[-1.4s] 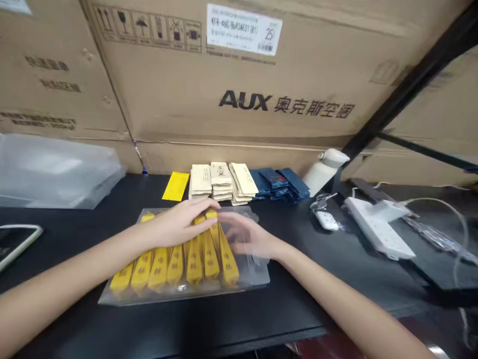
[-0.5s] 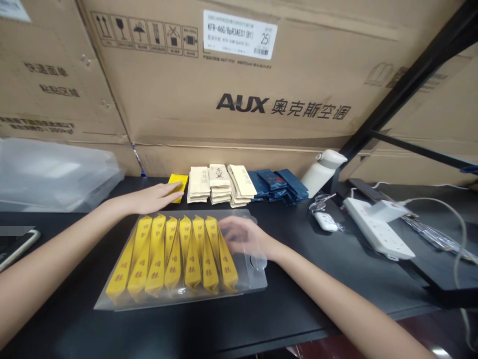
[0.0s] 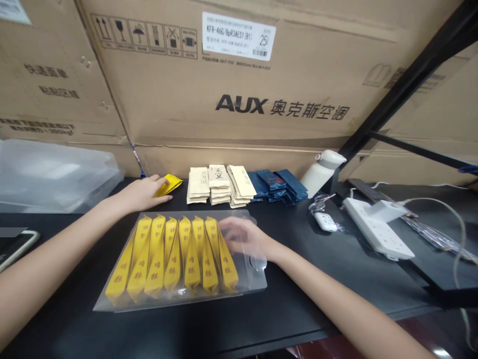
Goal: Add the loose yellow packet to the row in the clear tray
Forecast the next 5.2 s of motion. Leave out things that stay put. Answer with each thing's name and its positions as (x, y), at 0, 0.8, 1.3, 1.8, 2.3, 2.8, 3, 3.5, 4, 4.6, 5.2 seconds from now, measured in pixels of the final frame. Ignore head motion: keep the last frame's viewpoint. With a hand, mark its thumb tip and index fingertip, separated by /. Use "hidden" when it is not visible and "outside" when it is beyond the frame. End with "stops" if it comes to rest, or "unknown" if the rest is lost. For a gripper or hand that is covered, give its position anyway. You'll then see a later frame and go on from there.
yellow packet: (170, 184) (200, 195) (216, 215) (214, 217) stops
left hand: (173, 195)/(166, 186) (198, 208)/(199, 190) (212, 227)/(215, 208) (213, 231)/(215, 210) stops
right hand: (225, 247)/(216, 228) (224, 246)/(217, 229) (224, 246)/(217, 230) (228, 223)/(226, 221) (225, 230)/(219, 221) (226, 230)/(219, 222) (226, 231)/(219, 221) (224, 229)/(219, 221) stops

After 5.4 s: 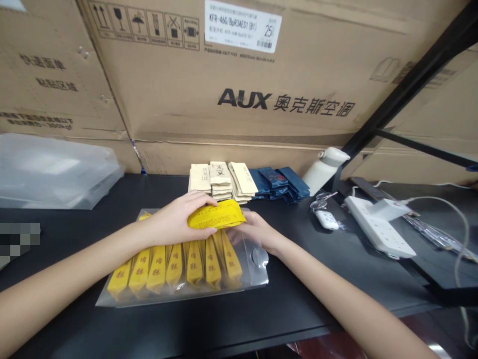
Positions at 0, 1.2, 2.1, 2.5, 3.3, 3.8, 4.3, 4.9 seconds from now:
yellow packet: (217, 215) (243, 204) (275, 195) (262, 203) (264, 201) (247, 228) (242, 226) (243, 227)
clear plastic tray of yellow packets: (184, 257) (184, 256) (178, 246) (173, 241) stops
left hand: (215, 230)/(218, 208) (217, 229)/(218, 196) (208, 222)/(208, 202) (202, 216)/(201, 198) (204, 211)/(203, 199) (205, 211)/(205, 201) stops
right hand: (225, 225)/(222, 222) (255, 203)/(253, 203) (290, 185)/(286, 179) (283, 189)/(278, 184) (281, 190)/(279, 190) (259, 207)/(257, 207) (249, 215)/(246, 208) (251, 209)/(249, 204)

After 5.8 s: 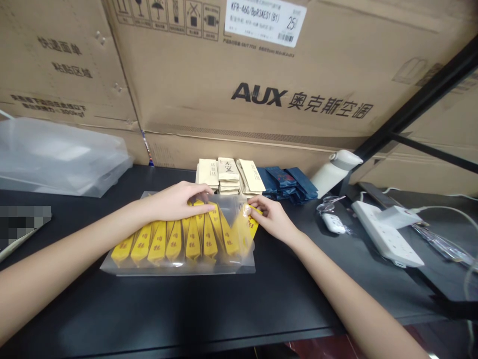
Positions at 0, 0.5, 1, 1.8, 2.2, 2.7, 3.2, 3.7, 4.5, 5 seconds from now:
yellow packet: (244, 229) (244, 228) (250, 221) (249, 220) (248, 219) (247, 220) (247, 220) (244, 226) (247, 227) (243, 226)
right hand: (249, 210)/(247, 206) (244, 217)/(245, 206) (249, 207)/(252, 199) (253, 202)/(258, 199) (252, 204)/(257, 200) (250, 205)/(256, 201) (249, 205)/(255, 202) (243, 213)/(249, 211) (249, 225)/(243, 211) (243, 218)/(241, 208)

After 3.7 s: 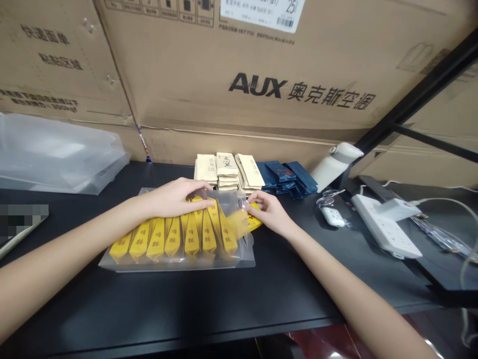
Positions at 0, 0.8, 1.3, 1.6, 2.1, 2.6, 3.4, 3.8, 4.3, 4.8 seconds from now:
yellow packet: (243, 220) (246, 221) (242, 221) (242, 222) (244, 223) (238, 217) (239, 218) (235, 224) (232, 228) (222, 229)
clear plastic tray of yellow packets: (180, 229) (180, 229) (183, 230) (187, 230) stops
right hand: (242, 208)/(248, 206) (248, 219)/(242, 206) (242, 213)/(241, 203) (240, 210)/(241, 205) (240, 207)/(238, 209) (243, 217)/(235, 204) (244, 215)/(236, 202) (239, 216)/(234, 200) (235, 227)/(229, 200) (227, 225)/(232, 227)

